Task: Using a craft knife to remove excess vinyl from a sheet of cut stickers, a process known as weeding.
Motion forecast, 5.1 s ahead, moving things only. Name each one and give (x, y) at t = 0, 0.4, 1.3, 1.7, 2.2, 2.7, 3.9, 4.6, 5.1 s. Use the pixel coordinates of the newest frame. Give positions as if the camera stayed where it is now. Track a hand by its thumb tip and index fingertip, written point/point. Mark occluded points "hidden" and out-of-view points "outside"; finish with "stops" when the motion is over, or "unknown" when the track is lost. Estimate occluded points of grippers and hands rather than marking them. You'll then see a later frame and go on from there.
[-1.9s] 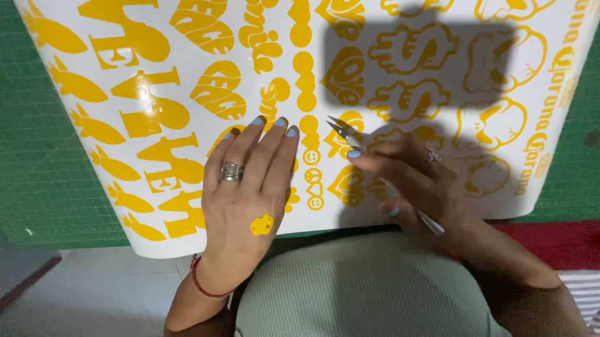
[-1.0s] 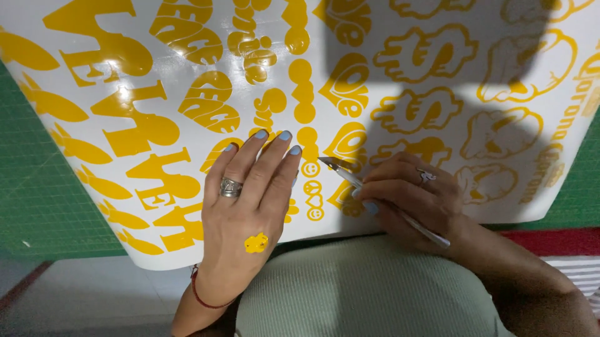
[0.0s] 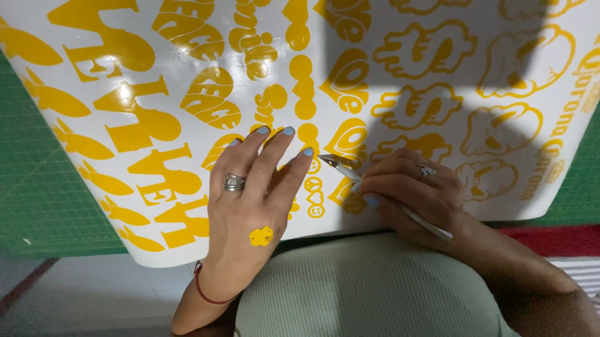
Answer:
silver craft knife: (385, 197) (382, 195) (384, 196) (385, 196) (383, 196) (382, 196) (388, 180) (386, 176) (381, 176)
left hand: (296, 162)/(306, 151) (295, 157)/(308, 152) (285, 157)/(307, 151) (289, 157)/(307, 152) (285, 157)/(307, 153) (298, 139)/(303, 149) (292, 159)/(294, 137) (292, 163)/(293, 139) (299, 165)/(305, 139)
right hand: (374, 194)/(362, 187) (369, 194)/(357, 186) (377, 196)/(361, 186) (379, 193)/(362, 186) (376, 193)/(360, 185) (376, 195)/(359, 187) (374, 182)/(361, 169) (380, 173)/(361, 164) (376, 176)/(356, 165)

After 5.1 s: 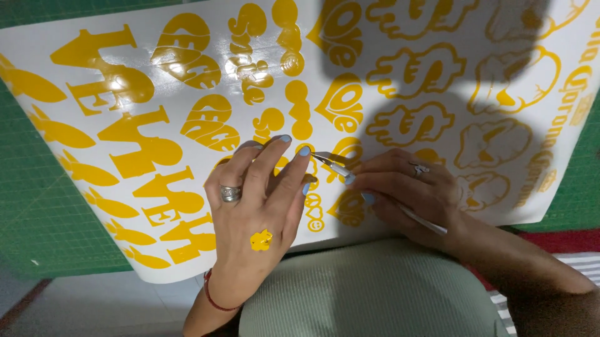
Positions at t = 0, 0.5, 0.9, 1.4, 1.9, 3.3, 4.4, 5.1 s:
silver craft knife: (379, 193) (381, 193) (379, 193) (380, 195) (378, 197) (389, 196) (393, 169) (393, 166)
left hand: (299, 183)/(304, 159) (299, 183)/(299, 158) (297, 185)/(302, 158) (301, 182)/(301, 158) (295, 182)/(304, 161) (285, 178)/(287, 154) (286, 179)/(293, 166) (291, 176)/(292, 166)
right hand: (373, 194)/(354, 182) (376, 193)/(355, 183) (374, 196)/(354, 182) (377, 193)/(355, 183) (368, 199)/(351, 188) (386, 216)/(361, 179) (375, 168)/(359, 168) (380, 169)/(362, 165)

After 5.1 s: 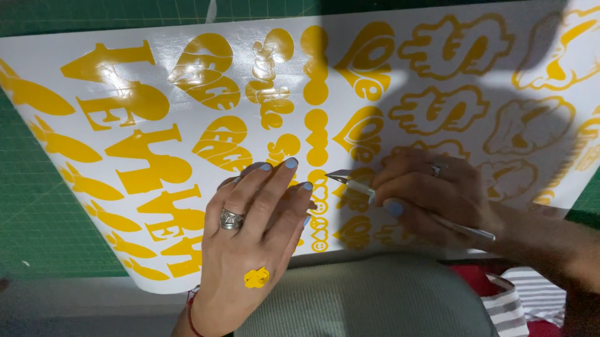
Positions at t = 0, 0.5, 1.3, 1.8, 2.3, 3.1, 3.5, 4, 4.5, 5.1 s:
silver craft knife: (410, 206) (410, 207) (412, 208) (405, 214) (403, 208) (396, 210) (396, 210) (393, 212) (397, 220) (398, 208)
left hand: (303, 201)/(305, 192) (311, 200)/(315, 181) (308, 208)/(310, 185) (309, 207)/(311, 187) (294, 198)/(290, 198) (295, 192)/(298, 188) (295, 192)/(298, 186) (304, 192)/(306, 187) (301, 203)/(304, 210) (298, 196)/(298, 199)
right hand: (397, 208)/(377, 199) (397, 208)/(376, 200) (395, 207)/(375, 200) (397, 228)/(368, 208) (385, 210)/(370, 204) (377, 214)/(363, 203) (376, 217)/(361, 204) (369, 215)/(358, 205) (385, 228)/(361, 218) (380, 212)/(361, 201)

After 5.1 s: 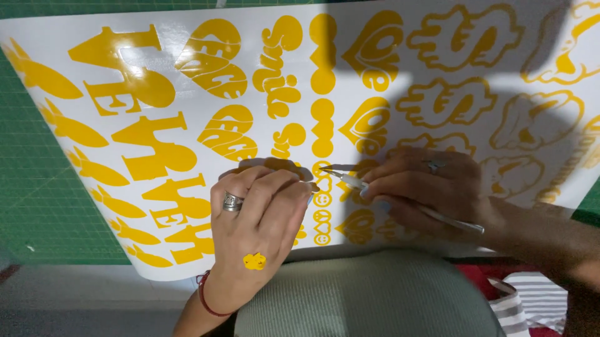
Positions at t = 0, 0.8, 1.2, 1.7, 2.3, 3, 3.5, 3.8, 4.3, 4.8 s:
silver craft knife: (402, 199) (401, 208) (416, 215) (398, 199) (398, 199) (399, 203) (401, 212) (411, 214) (420, 194) (417, 189)
left hand: (302, 186)/(303, 189) (306, 190)/(309, 186) (298, 191)/(292, 204) (304, 188)/(303, 181) (302, 182)/(307, 173) (304, 186)/(306, 177) (310, 196)/(307, 177) (305, 198)/(301, 199) (300, 215)/(302, 197) (306, 182)/(309, 155)
right hand: (384, 203)/(365, 192) (389, 217)/(369, 205) (395, 222)/(375, 211) (379, 203)/(363, 192) (379, 202)/(365, 191) (378, 210)/(363, 198) (384, 219)/(365, 208) (397, 222)/(373, 209) (400, 193)/(384, 182) (401, 186)/(384, 176)

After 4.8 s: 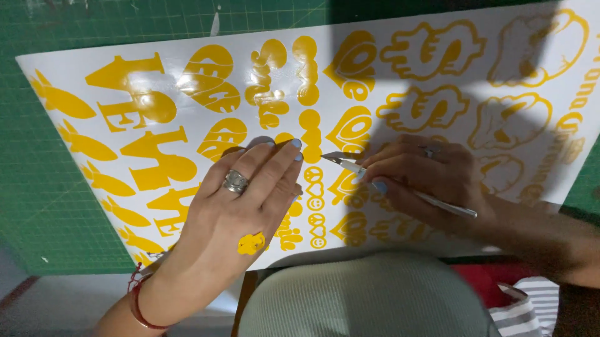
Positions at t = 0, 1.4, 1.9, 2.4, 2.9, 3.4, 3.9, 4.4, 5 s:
silver craft knife: (397, 185) (397, 181) (393, 183) (389, 187) (385, 191) (380, 195) (394, 204) (399, 176) (397, 173)
left hand: (296, 183)/(297, 158) (292, 185)/(300, 159) (301, 185)/(305, 159) (293, 187)/(304, 162) (287, 184)/(303, 161) (287, 183)/(300, 162) (290, 182)/(290, 184) (279, 160)/(287, 163) (292, 151)/(306, 142)
right hand: (383, 183)/(367, 175) (380, 178)/(365, 173) (375, 185)/(359, 179) (372, 193)/(356, 183) (368, 197)/(355, 186) (358, 207)/(351, 193) (391, 224)/(363, 206) (385, 174)/(370, 169) (381, 171)/(366, 161)

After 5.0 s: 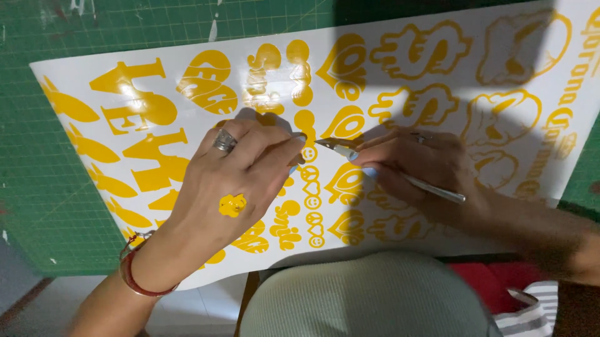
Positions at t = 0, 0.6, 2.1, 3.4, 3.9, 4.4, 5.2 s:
silver craft knife: (389, 170) (385, 185) (395, 160) (393, 150) (394, 150) (396, 152) (413, 117)
left hand: (286, 151)/(299, 142) (287, 151)/(301, 141) (276, 158)/(303, 141) (280, 136)/(288, 130) (284, 136)/(293, 121) (281, 148)/(289, 129) (285, 152)/(287, 134)
right hand: (373, 169)/(359, 159) (365, 188)/(349, 175) (377, 150)/(357, 152) (370, 138)/(360, 140) (371, 139)/(363, 141) (381, 141)/(369, 144) (402, 97)/(380, 118)

